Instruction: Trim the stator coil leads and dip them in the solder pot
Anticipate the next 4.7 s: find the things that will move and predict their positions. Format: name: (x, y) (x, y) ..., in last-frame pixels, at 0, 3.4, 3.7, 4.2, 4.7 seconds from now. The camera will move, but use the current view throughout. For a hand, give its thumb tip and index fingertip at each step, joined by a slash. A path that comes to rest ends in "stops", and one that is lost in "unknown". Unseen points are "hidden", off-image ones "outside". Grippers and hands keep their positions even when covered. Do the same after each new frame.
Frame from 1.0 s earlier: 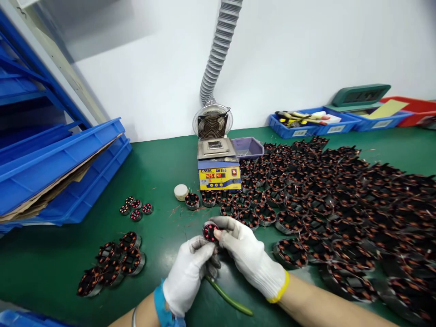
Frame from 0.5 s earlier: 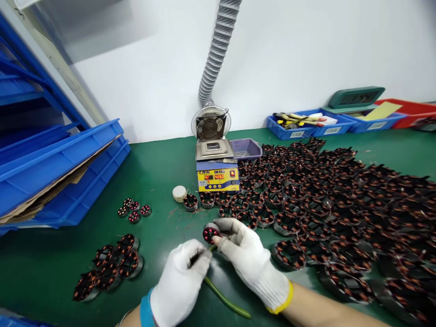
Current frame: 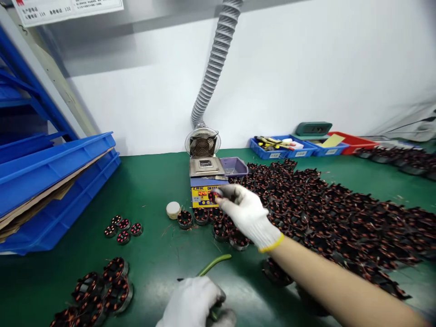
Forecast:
small copper-wound stator: (215, 195) (207, 159) (209, 152) (197, 216) (215, 159)
left hand: (220, 312)/(219, 307) (190, 247)/(188, 236) (190, 246)/(188, 237) (177, 241)/(185, 233) (194, 254)/(192, 238)
right hand: (214, 190)/(215, 184) (204, 162)/(208, 158) (204, 158)/(207, 154) (195, 212)/(194, 206) (213, 159)/(216, 157)

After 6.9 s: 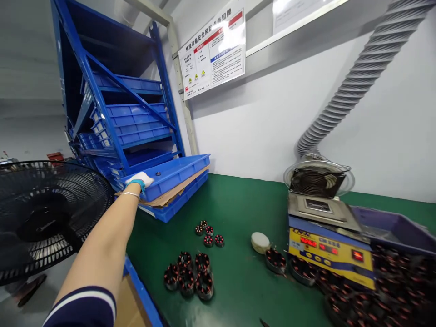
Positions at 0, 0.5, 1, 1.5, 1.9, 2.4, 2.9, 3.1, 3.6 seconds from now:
small copper-wound stator: (199, 231) (199, 231) (264, 264) outside outside outside outside outside outside
left hand: (159, 177)/(155, 177) (207, 229)/(205, 225) (258, 247)/(264, 260) outside/(318, 319) outside outside outside outside outside

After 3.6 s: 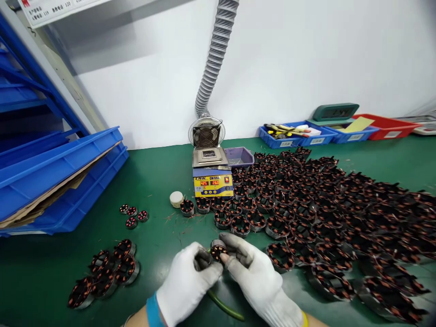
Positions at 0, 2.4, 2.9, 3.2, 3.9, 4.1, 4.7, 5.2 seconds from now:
small copper-wound stator: (218, 251) (208, 142) (188, 177) (169, 210) (196, 178) (207, 145) (209, 143) (217, 143)
left hand: (216, 264)/(208, 268) (226, 277)/(227, 277) (192, 241)/(188, 222) (173, 220)/(170, 212) (179, 223)/(182, 218) (185, 228)/(186, 223) (185, 228)/(187, 226) (187, 231)/(188, 227)
right hand: (220, 254)/(218, 237) (206, 149)/(209, 144) unknown

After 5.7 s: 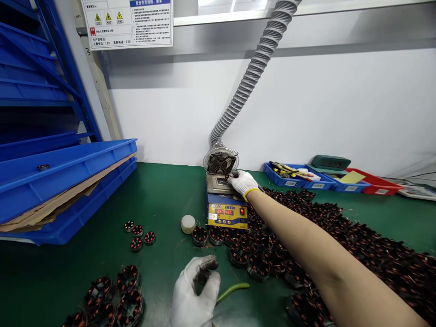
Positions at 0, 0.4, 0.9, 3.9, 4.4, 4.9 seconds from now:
small copper-wound stator: (129, 226) (129, 226) (129, 226) (129, 226) (131, 227) (210, 266)
left hand: (217, 270)/(216, 263) (218, 269)/(216, 263) (218, 271)/(216, 264) (23, 182)/(10, 181) (141, 221)/(138, 217) (216, 263)/(206, 256)

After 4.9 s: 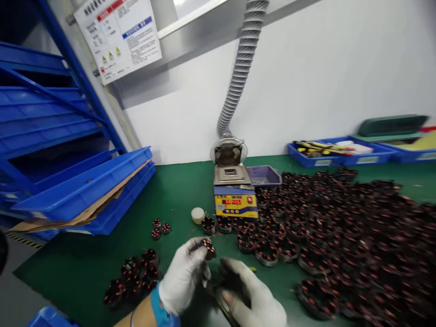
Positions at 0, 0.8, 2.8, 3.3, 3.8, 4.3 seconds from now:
small copper-wound stator: (207, 248) (217, 263) (231, 263) (231, 261) (227, 251) (232, 158)
left hand: (203, 243)/(205, 240) (225, 269)/(220, 251) (243, 321)/(228, 304) (215, 266)/(204, 284) (207, 269)/(209, 291) (222, 283)/(225, 277)

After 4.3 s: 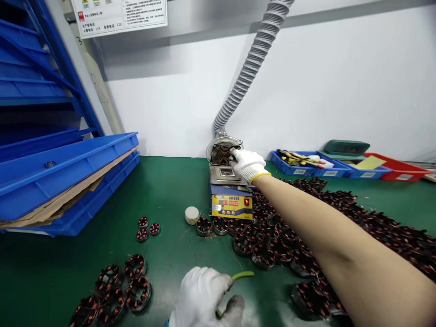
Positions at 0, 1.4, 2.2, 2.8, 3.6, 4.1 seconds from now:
small copper-wound stator: (233, 156) (236, 159) (234, 160) (184, 232) (242, 163) (238, 167)
left hand: (228, 295)/(231, 288) (233, 309)/(235, 292) (231, 304)/(233, 283) (187, 236)/(175, 224) (214, 276)/(214, 240) (217, 290)/(220, 248)
right hand: (231, 162)/(231, 157) (230, 162)/(233, 157) (229, 165)/(230, 160) (186, 235)/(185, 223) (236, 162)/(239, 166) (232, 167)/(236, 170)

